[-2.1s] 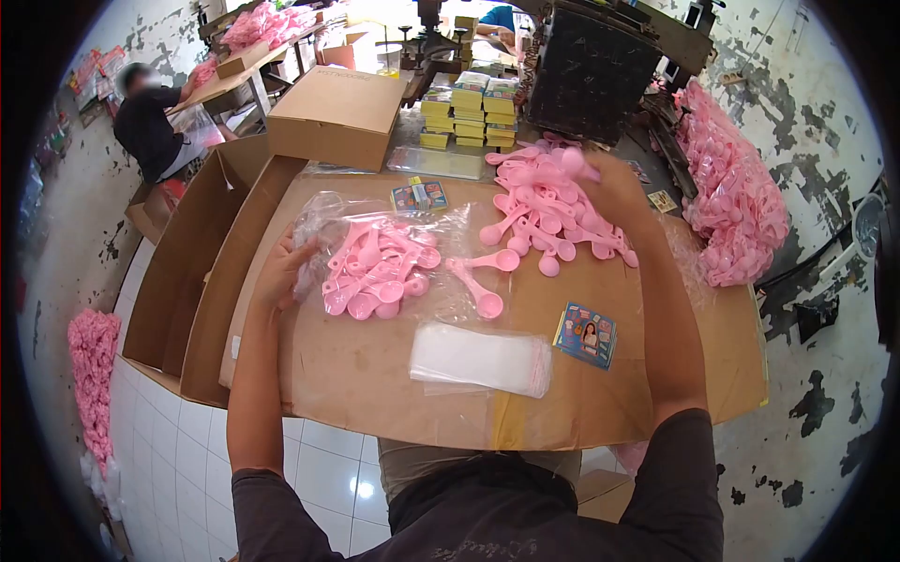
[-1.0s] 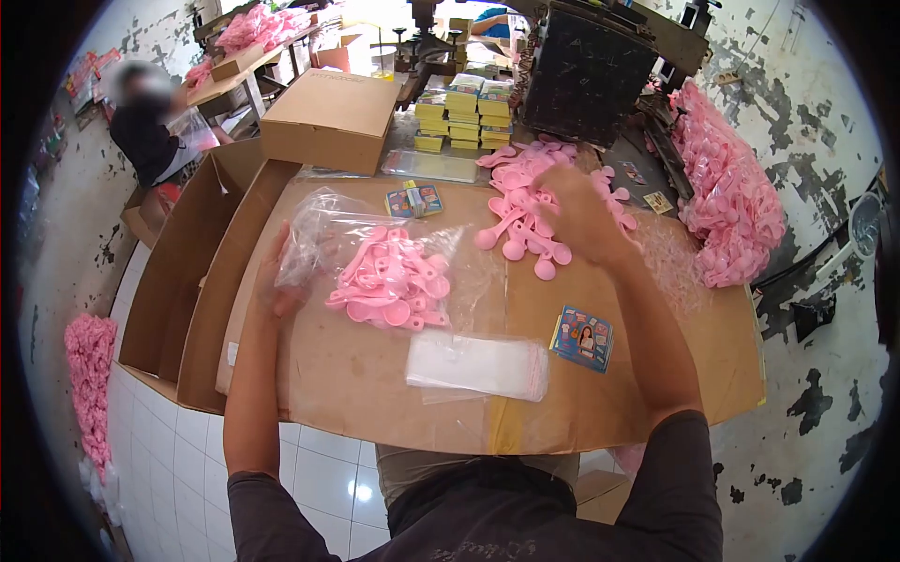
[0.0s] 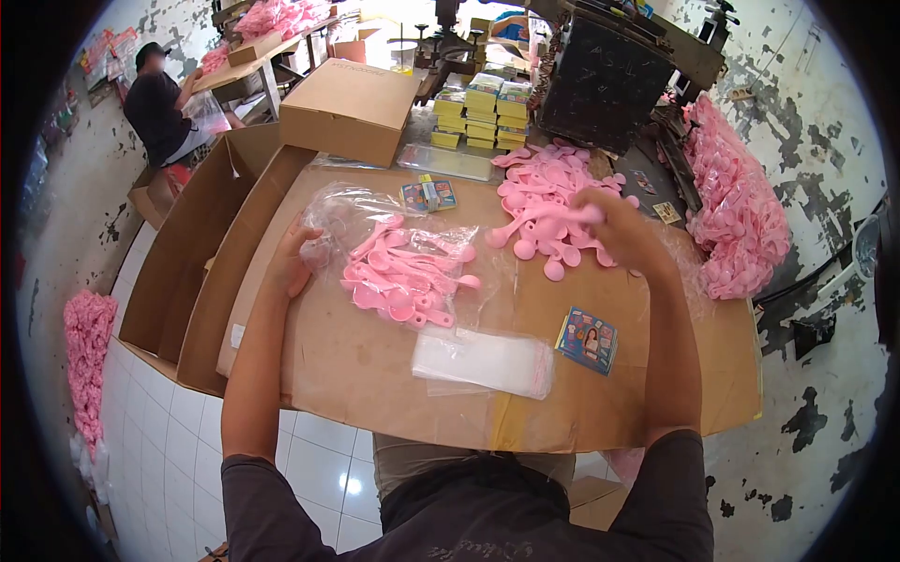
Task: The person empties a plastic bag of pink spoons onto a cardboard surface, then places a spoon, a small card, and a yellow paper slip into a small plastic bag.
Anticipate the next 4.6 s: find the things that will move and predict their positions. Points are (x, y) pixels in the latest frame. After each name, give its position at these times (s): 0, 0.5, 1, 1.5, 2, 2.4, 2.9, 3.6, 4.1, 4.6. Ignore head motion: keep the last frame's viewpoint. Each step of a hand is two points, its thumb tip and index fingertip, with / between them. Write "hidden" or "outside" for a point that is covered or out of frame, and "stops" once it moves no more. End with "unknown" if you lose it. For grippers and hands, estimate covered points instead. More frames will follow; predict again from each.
large clear plastic bag: (399, 253) (387, 254) (401, 255) (391, 253) (394, 254) (396, 254) (384, 253) (384, 241) stops
pink plastic spoon: hidden hidden (477, 309) (460, 301) (517, 306) (530, 297) (545, 268) stops
right hand: (589, 229)/(574, 207) (459, 284)/(457, 273) (590, 227)/(587, 201) (465, 300)/(465, 286) (553, 286)/(545, 278) (545, 286)/(542, 276) (461, 289)/(450, 273) (457, 272)/(461, 267) (565, 196)/(570, 172) (468, 298)/(465, 275)

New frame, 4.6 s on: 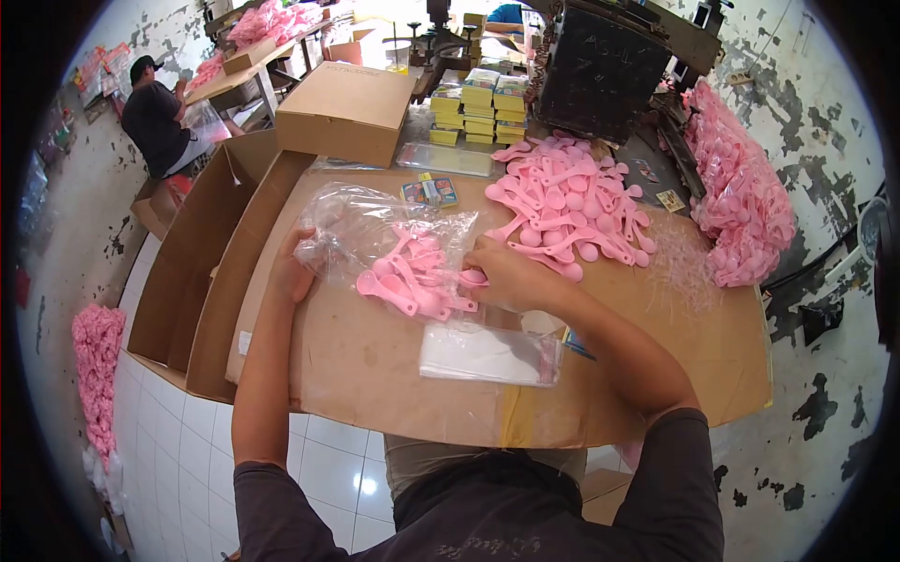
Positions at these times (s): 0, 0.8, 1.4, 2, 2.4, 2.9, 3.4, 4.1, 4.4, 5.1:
pink plastic spoon: hidden hidden hidden hidden hidden hidden hidden (433, 297) (543, 261) hidden
pink plastic spoon: hidden hidden hidden hidden hidden hidden (390, 244) (390, 244) (390, 244) (401, 277)
right hand: (473, 296)/(468, 272) (459, 301)/(454, 289) (603, 197)/(600, 195) (449, 306)/(440, 283) (451, 307)/(436, 284) (593, 172)/(598, 163) (427, 279)/(408, 247) (472, 306)/(473, 292) (565, 267)/(569, 257) (436, 278)/(413, 264)

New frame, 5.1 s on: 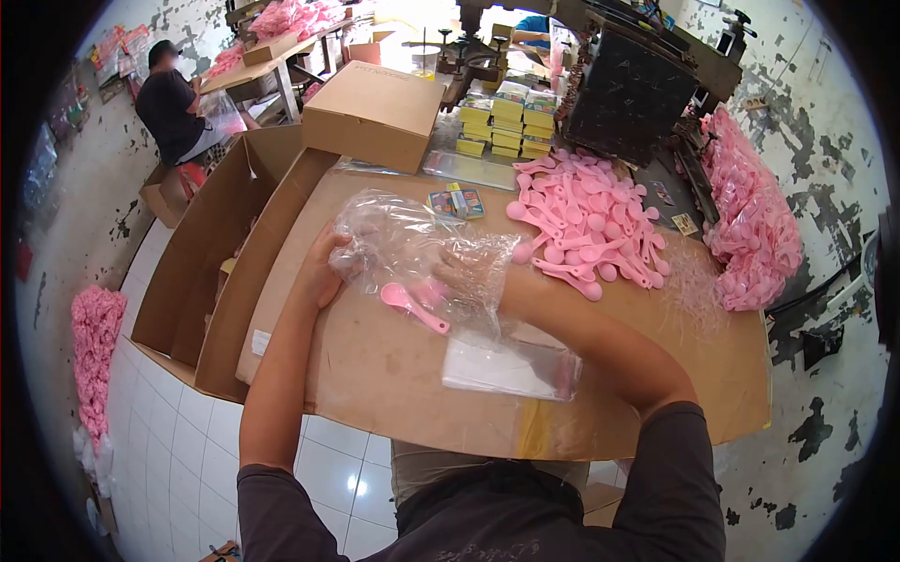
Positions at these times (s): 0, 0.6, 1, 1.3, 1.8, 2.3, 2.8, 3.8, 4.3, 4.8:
large clear plastic bag: (422, 257) (428, 257) (434, 260) (428, 261) (422, 258) (406, 274) (401, 277) (405, 279) stops
pink plastic spoon: (412, 305) (412, 305) (412, 305) (406, 297) (614, 462) hidden hidden hidden hidden hidden
pink plastic spoon: (433, 288) (520, 312) (534, 250) hidden hidden hidden hidden hidden hidden hidden
left hand: (345, 238)/(358, 213) (347, 240)/(361, 214) (348, 239)/(360, 213) (347, 242)/(356, 211) (334, 242)/(335, 212) (323, 300)/(299, 260) (330, 335)/(292, 295) (337, 336)/(298, 292) stops
right hand: (459, 289)/(437, 273) (528, 321)/(532, 313) (547, 274)/(537, 255) (428, 314)/(404, 302) (632, 463)/(617, 449) unknown

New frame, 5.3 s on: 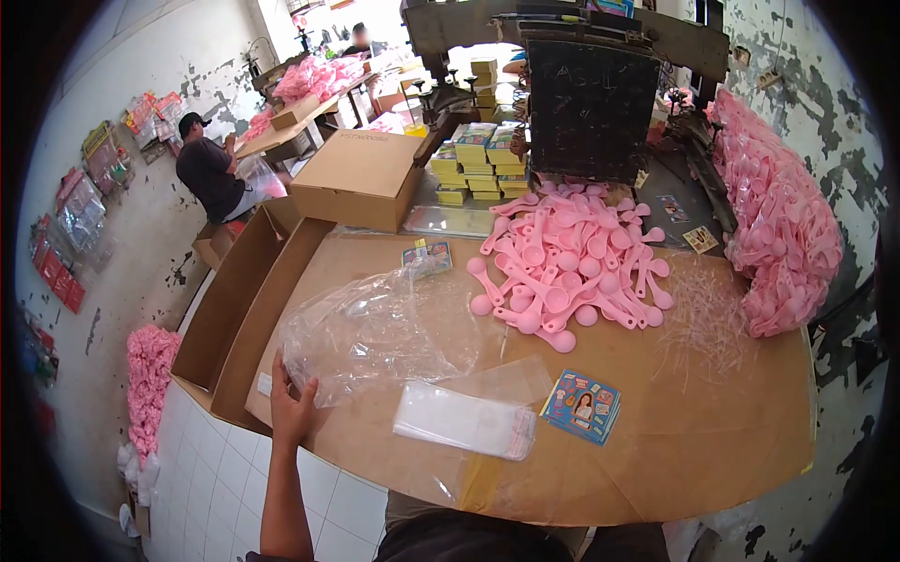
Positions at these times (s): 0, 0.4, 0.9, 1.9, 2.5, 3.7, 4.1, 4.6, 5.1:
large clear plastic bag: (377, 334) (378, 334) (345, 356) (424, 467) (412, 424) (399, 410) (457, 432) (440, 421) (659, 549)
left hand: (314, 382)/(283, 345) (314, 383)/(283, 346) (283, 377)/(272, 359) (313, 458)/(280, 412) (453, 482)/(421, 413) (395, 408)/(379, 368) (449, 488)/(403, 422) (423, 437)/(417, 391) outside

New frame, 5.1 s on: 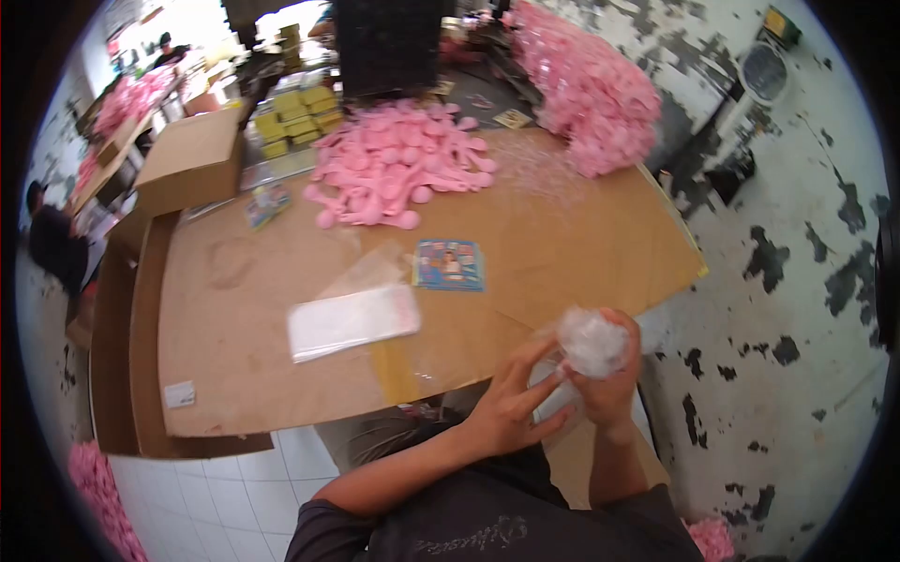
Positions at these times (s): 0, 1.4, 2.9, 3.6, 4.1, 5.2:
small clear plastic bag: (368, 274) (368, 274) (368, 274) (360, 278) (331, 263) (346, 281)
blue picture card with yellow back: (450, 264) (450, 264) (450, 264) (448, 260) (383, 214) (370, 228)
left hand: (565, 409)/(567, 370) (669, 345)/(665, 334) (635, 414)/(636, 397) (358, 272)/(347, 264) (326, 240)/(321, 218) (353, 268)/(349, 230)
right hand: (564, 371)/(605, 310) (632, 333)/(626, 325) (678, 320)/(675, 321) (456, 250)/(462, 234) (394, 205)/(387, 191) (375, 211)/(361, 198)

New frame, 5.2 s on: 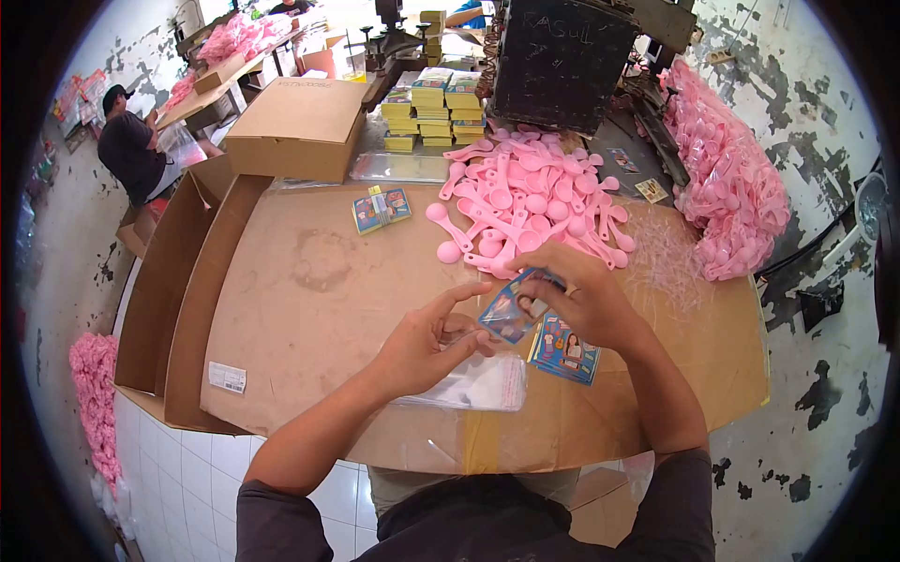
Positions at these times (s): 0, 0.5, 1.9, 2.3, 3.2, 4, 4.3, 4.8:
small clear plastic bag: (464, 344) (467, 349) (470, 361) (466, 362) (514, 382) (511, 396) (513, 398) (509, 374)
blue picture card with yellow back: (517, 306) (505, 313) (478, 353) (472, 360) (521, 389) (518, 414) (521, 407) (516, 379)
pink plastic spoon: (491, 266) (491, 266) (504, 279) (458, 381) (508, 430) (493, 445) (487, 450) (506, 417)
left hand: (481, 339)/(485, 290) (484, 337)/(488, 289) (485, 327)/(492, 312) (480, 326)/(490, 300) (501, 359)/(511, 333) (515, 383)/(505, 342) (518, 380)/(516, 341) (499, 350)/(502, 313)
right hand: (529, 289)/(518, 269) (510, 299)/(506, 265) (508, 284)/(517, 214) (503, 311)/(477, 297) (539, 326)/(528, 306) (535, 379)/(537, 352) (551, 343)/(559, 325) (696, 295)/(702, 265)

